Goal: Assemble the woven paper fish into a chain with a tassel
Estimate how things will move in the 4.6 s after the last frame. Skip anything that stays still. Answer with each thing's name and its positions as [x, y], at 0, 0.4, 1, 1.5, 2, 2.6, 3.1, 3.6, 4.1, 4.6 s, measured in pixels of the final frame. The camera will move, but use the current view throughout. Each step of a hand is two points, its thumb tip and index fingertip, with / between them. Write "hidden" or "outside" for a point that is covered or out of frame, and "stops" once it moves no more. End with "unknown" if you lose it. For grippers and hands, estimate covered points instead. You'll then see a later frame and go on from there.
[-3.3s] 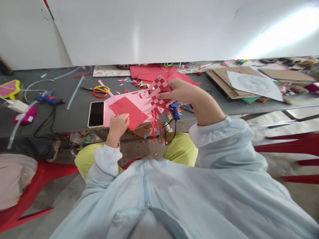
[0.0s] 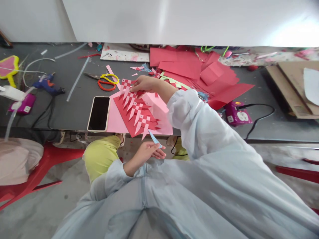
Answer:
red and pink woven paper fish chain with blue tassel: [135, 106] [138, 110] [140, 108] stops
left hand: [163, 143]/[164, 149] [165, 145]/[167, 153] [166, 146]/[167, 153] [167, 146]/[166, 154] [161, 153]/[159, 157] [151, 140]/[149, 146] [146, 143]/[146, 145] [149, 135]/[145, 126] stops
right hand: [131, 93]/[133, 91] [133, 95]/[136, 94] [162, 104]/[164, 108] [165, 142]/[163, 137] [160, 147]/[157, 141] [162, 141]/[163, 128] [160, 137]/[159, 126] [155, 135]/[156, 123] [164, 136]/[167, 127] [167, 136]/[169, 127]

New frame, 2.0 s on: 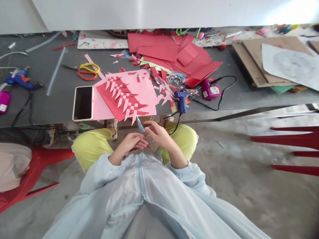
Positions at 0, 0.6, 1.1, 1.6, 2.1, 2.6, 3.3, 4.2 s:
left hand: [147, 134]/[146, 139] [136, 123]/[136, 130] [132, 127]/[133, 130] [134, 120]/[131, 112] [134, 121]/[131, 112] [134, 121]/[131, 112] [124, 123]/[123, 120] [120, 106]/[117, 100]
right hand: [146, 129]/[143, 125] [147, 124]/[147, 113] [144, 120]/[144, 111] [140, 119]/[140, 109] [148, 119]/[151, 111] [151, 118]/[153, 111] [152, 115]/[154, 107] [131, 101]/[128, 92]

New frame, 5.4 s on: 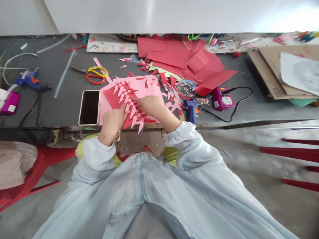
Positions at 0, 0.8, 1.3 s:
left hand: [128, 111]/[124, 103] [128, 113]/[123, 106] [122, 108]/[118, 105]
right hand: [138, 105]/[134, 99] [139, 104]/[136, 101] [141, 99]/[136, 93]

